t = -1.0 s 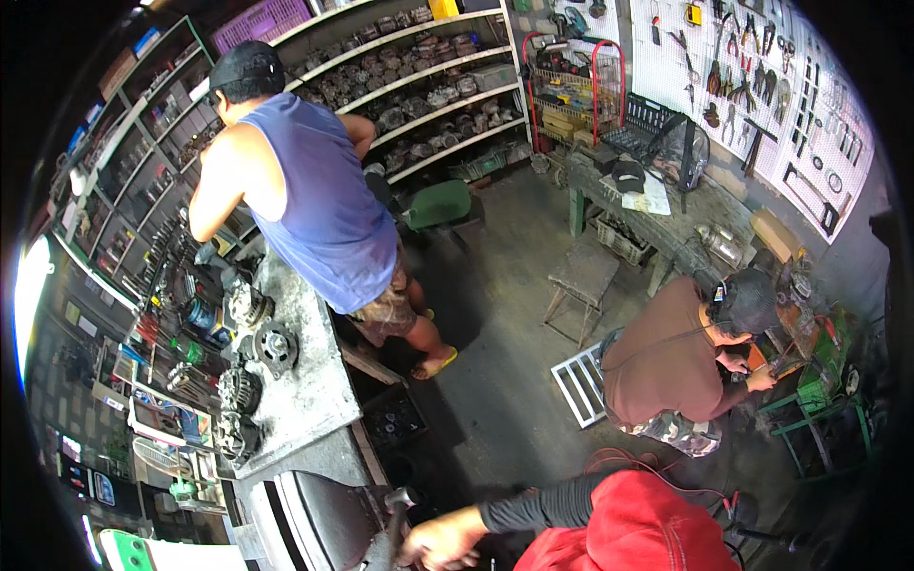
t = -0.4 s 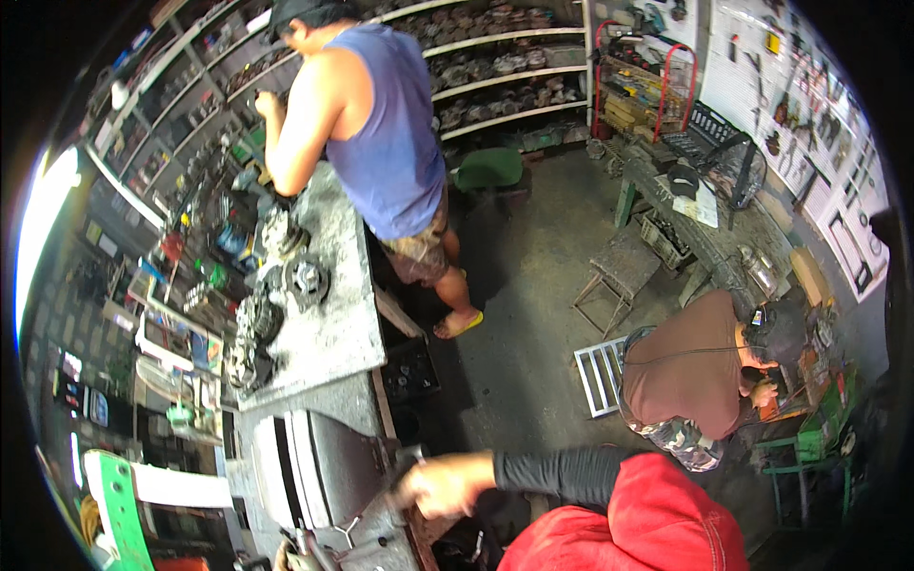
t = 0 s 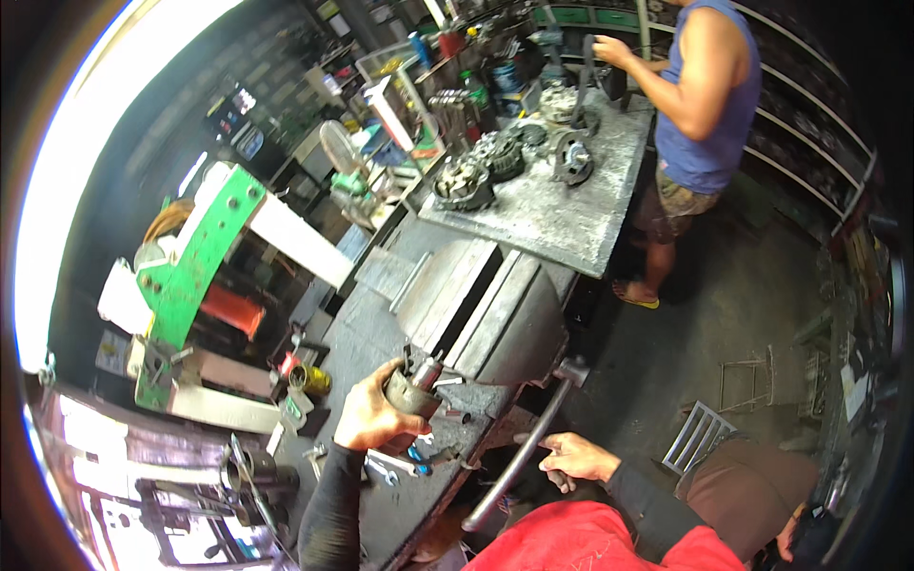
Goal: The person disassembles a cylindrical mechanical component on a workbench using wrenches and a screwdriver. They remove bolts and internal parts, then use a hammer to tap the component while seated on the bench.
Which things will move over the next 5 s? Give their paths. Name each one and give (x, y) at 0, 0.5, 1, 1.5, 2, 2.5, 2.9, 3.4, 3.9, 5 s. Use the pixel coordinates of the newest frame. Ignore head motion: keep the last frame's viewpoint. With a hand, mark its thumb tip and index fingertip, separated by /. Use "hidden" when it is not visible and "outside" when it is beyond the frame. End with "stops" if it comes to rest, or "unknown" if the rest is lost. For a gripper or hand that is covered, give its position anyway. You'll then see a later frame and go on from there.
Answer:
cylindrical starter motor: (413, 393) (412, 392) (410, 392) (411, 393) (413, 397) (412, 397) (411, 401) (411, 399) (406, 406) (404, 415)
steel vise handle: (521, 454) (543, 430) (575, 372) (579, 352) (562, 335) (583, 281) (566, 247) (597, 297) (588, 349) hidden
ball-peen hammer: (451, 415) (451, 415) (451, 415) (451, 415) (451, 415) (451, 415) (451, 415) hidden hidden (433, 388)
left hand: (425, 427)/(399, 361) (426, 426)/(400, 362) (424, 425)/(398, 361) (425, 427)/(401, 363) (429, 430)/(400, 365) (425, 431)/(395, 366) (427, 429)/(400, 367) (435, 427)/(412, 367) (415, 403)/(398, 375) (248, 554)/(251, 545)
right hand: (541, 465)/(525, 449) (553, 466)/(542, 452) (586, 374)/(574, 352) (585, 362)/(574, 343) (542, 370)/(514, 339) (564, 298)/(553, 281) (549, 219)/(538, 166) (604, 191)/(597, 183) (606, 244)/(608, 233) (458, 401)/(460, 378)

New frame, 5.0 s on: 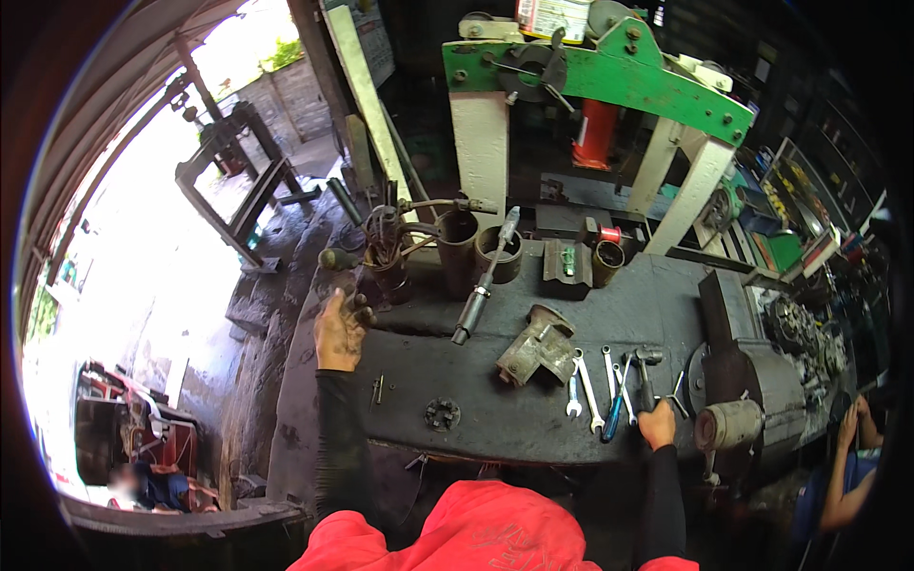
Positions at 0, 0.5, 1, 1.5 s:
ball-peen hammer: (647, 385) (654, 404) (768, 488) (782, 467)
long screwdriver with dark green handle: (338, 260) (326, 254) (717, 371) (737, 380)
left hand: (336, 290)/(350, 286) (328, 236)/(351, 231) (720, 352)/(719, 357) (744, 369)/(742, 375)
right hand: (648, 413)/(662, 402) (632, 418)/(636, 415) (760, 486)/(762, 474) (792, 439)/(770, 454)

